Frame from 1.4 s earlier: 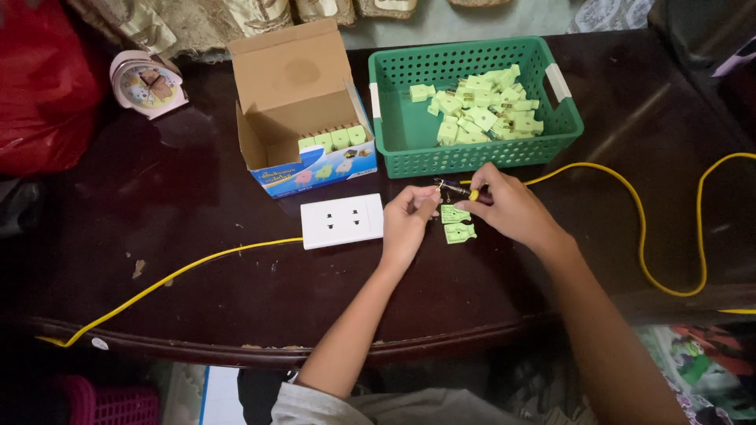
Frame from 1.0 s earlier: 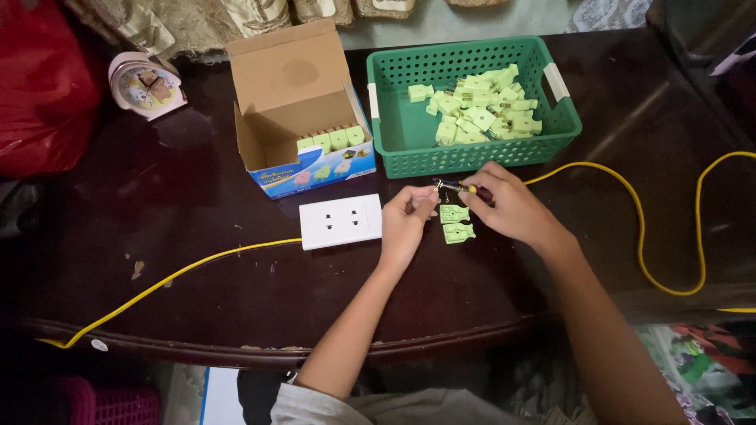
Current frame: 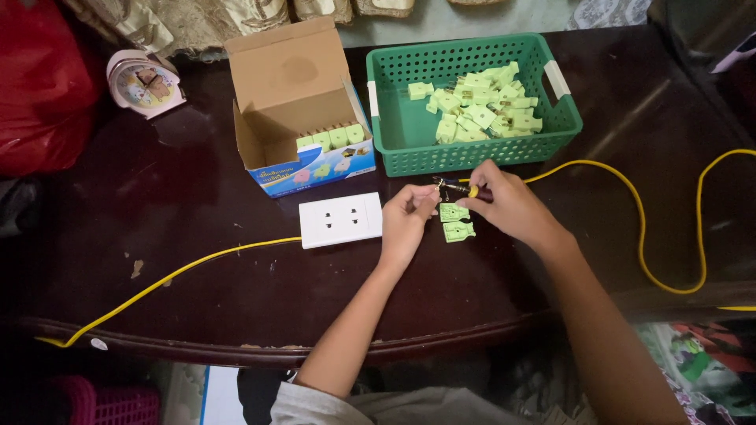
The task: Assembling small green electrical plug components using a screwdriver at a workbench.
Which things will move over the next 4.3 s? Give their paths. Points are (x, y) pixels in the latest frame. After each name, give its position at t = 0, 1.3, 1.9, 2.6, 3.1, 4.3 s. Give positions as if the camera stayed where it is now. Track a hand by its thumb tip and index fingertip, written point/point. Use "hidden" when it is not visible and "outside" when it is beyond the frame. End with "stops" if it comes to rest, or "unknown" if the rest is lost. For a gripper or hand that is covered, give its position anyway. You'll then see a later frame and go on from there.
red and yellow screwdriver: (472, 191) (473, 171) (495, 171) stops
left hand: (436, 196)/(437, 190) (432, 191)/(432, 190) (435, 193)/(433, 190) (436, 195)/(429, 174) (430, 200)/(423, 191) (434, 195)/(430, 182)
right hand: (463, 206)/(475, 185) (474, 187)/(476, 179) (475, 180)/(475, 173) (469, 185)/(468, 188) (476, 186)/(477, 186) (476, 194)/(471, 198)

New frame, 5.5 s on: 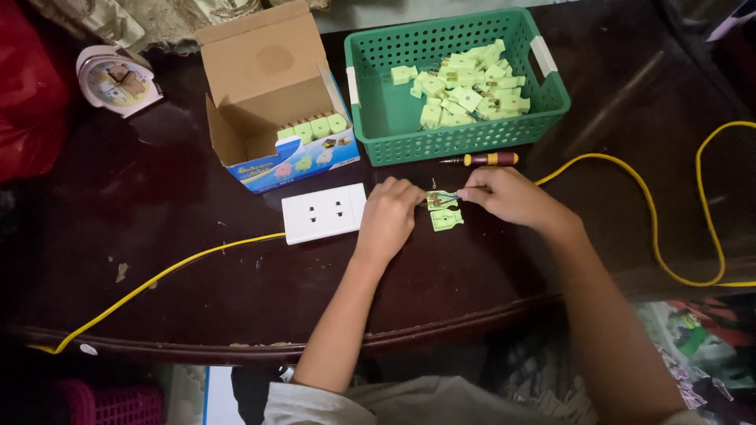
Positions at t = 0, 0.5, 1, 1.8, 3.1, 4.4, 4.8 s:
left hand: (414, 198)/(423, 201) (411, 198)/(424, 204) (412, 197)/(423, 207) (416, 205)/(423, 213) (410, 204)/(420, 210) (411, 206)/(422, 212) (429, 204)/(433, 201)
right hand: (463, 195)/(469, 199) (464, 194)/(469, 199) (464, 197)/(470, 201) (461, 198)/(466, 202) (455, 204)/(455, 193) (454, 200)/(450, 197) (455, 199)/(453, 201)

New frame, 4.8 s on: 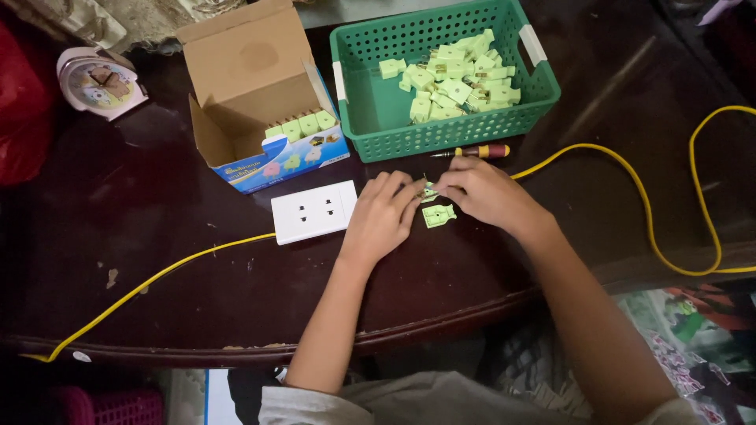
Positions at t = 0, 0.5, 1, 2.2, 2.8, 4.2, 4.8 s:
green plug base half: (429, 192) (426, 190) (425, 191) (430, 193) (430, 192) (436, 165) (445, 164)
green plug cover half: (438, 215) (440, 215) (435, 220) (433, 190) (431, 188) (437, 160) (446, 161)
left hand: (418, 199)/(421, 196) (441, 223)/(435, 217) (436, 230)/(437, 209) (432, 201)/(429, 189) (429, 201)/(428, 184) (417, 181)/(395, 152) (425, 175)/(418, 179)
right hand: (445, 193)/(443, 196) (446, 192)/(448, 198) (445, 192)/(447, 197) (450, 194)/(443, 183) (443, 188)/(440, 181) (442, 170)/(446, 162) (451, 172)/(456, 170)

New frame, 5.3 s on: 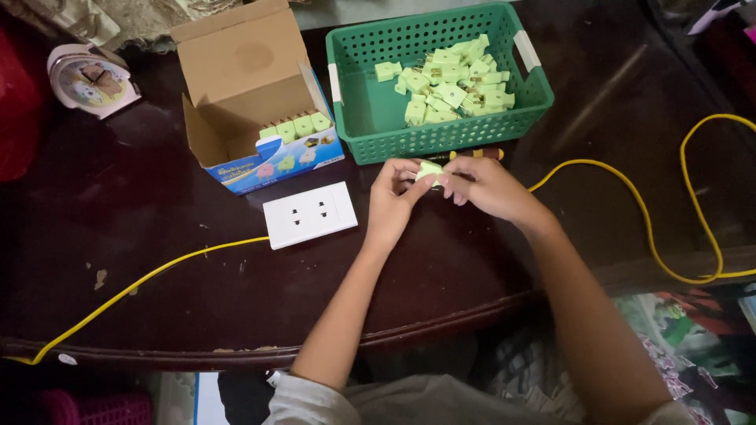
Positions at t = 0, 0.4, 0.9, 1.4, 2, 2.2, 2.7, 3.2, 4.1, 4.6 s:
red and yellow screwdriver: (465, 155) (465, 155) (465, 155) (465, 155) (465, 155) (465, 155) (465, 155) (465, 155) (444, 161) (421, 171)
green plug base half: (430, 177) (431, 162) (418, 152) (406, 158) (407, 160) (408, 160) (410, 160) (416, 166) (406, 164) (397, 162)
green plug cover half: (430, 172) (434, 158) (420, 149) (406, 156) (407, 158) (408, 158) (410, 158) (417, 164) (408, 162) (398, 160)
yellow power cable: (631, 185) (623, 190) (613, 198) (604, 211) (600, 210) (599, 210) (598, 211) (603, 212) (605, 214) (599, 217)
small metal screw: hidden hidden hidden hidden hidden (424, 182) (423, 172) (424, 164) (411, 163) (405, 162)
left hand: (435, 179)/(421, 169) (426, 170)/(427, 156) (416, 169)/(418, 155) (411, 166)/(407, 157) (410, 165)/(409, 158) (409, 165)/(409, 158) (409, 167)/(408, 160) (415, 169)/(419, 165) (406, 168)/(410, 164) (397, 168)/(398, 164)
right hand: (446, 179)/(440, 188) (443, 166)/(434, 173) (425, 173)/(422, 155) (438, 166)/(430, 162) (435, 195)/(434, 191) (435, 195)/(429, 185) (431, 187)/(430, 188) (427, 165)/(426, 163) (462, 169)/(466, 160) (446, 171)/(445, 162)

